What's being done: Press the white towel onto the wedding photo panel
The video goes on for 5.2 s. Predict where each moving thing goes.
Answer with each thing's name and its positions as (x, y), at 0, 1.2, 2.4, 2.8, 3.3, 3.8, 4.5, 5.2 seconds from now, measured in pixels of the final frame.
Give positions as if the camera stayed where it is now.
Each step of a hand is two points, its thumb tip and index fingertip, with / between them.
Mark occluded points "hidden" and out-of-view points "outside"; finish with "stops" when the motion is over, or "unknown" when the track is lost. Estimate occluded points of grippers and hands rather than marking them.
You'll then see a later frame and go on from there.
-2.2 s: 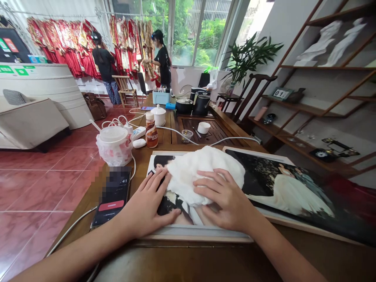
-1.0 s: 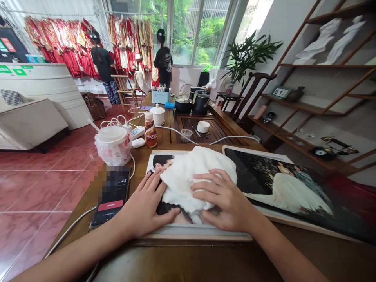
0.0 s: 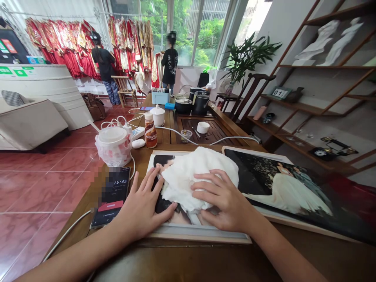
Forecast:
white towel: (199, 177) (199, 177) (197, 176) (198, 176) (200, 174) (200, 179) (199, 176) (194, 184)
left hand: (174, 204)/(169, 178) (176, 210)/(172, 180) (177, 212)/(174, 179) stops
right hand: (200, 207)/(194, 199) (202, 207)/(195, 199) (199, 209)/(194, 200) (199, 207)/(196, 200) (200, 206)/(197, 199) (197, 208)/(194, 201) (201, 206)/(196, 199) (198, 214)/(193, 207)

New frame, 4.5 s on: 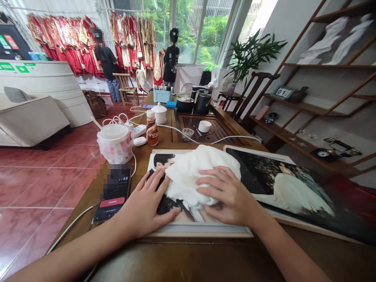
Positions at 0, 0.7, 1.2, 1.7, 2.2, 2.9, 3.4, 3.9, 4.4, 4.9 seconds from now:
white towel: (201, 174) (196, 182) (196, 182) (197, 180) (201, 173) (196, 182) (197, 179) (202, 175) (201, 174) (200, 177)
right hand: (203, 204)/(198, 197) (200, 212)/(195, 204) (200, 211)/(195, 203) (202, 209)/(197, 201) (203, 204)/(199, 198) (201, 211)/(196, 205) (202, 209)/(198, 203) (205, 206)/(200, 199) (203, 205)/(199, 198) (202, 208)/(197, 201)

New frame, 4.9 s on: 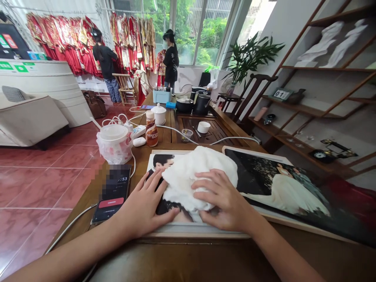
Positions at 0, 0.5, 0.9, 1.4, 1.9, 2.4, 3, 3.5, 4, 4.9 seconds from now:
white towel: (199, 178) (194, 182) (197, 179) (193, 182) (192, 183) (192, 183) (199, 174) stops
right hand: (200, 208)/(196, 202) (199, 213)/(194, 206) (200, 210)/(194, 202) (199, 214)/(193, 206) (199, 215)/(193, 208) (198, 215)/(192, 207) (202, 205)/(196, 198) (204, 201)/(198, 194) stops

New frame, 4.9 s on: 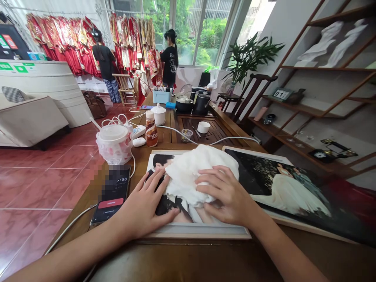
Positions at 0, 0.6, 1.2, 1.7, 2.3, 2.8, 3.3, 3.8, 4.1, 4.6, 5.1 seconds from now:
white towel: (201, 173) (197, 180) (192, 183) (192, 183) (199, 174) (200, 173) (201, 174) (201, 175) (197, 176) (199, 174) (201, 172)
right hand: (203, 202)/(197, 196) (201, 211)/(193, 204) (201, 214)/(193, 207) (200, 214)/(193, 207) (204, 204)/(198, 199) (204, 203)/(198, 197) (204, 203)/(197, 197) (203, 205)/(197, 199) (203, 206)/(197, 199) (203, 204)/(197, 198) (204, 202)/(198, 197)

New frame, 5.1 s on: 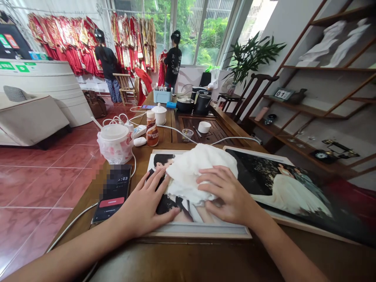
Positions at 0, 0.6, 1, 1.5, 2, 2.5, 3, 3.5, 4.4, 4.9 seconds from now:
white towel: (201, 172) (198, 179) (200, 173) (198, 178) (195, 181) (194, 182) (194, 183) (196, 180) (195, 183) (195, 184)
right hand: (205, 202)/(199, 197) (202, 208)/(195, 202) (204, 204)/(197, 198) (202, 207)/(196, 201) (201, 209)/(193, 203) (200, 211)/(192, 204) (201, 211)/(194, 203) (202, 208)/(195, 201) (202, 212)/(194, 206) (202, 213)/(195, 205)

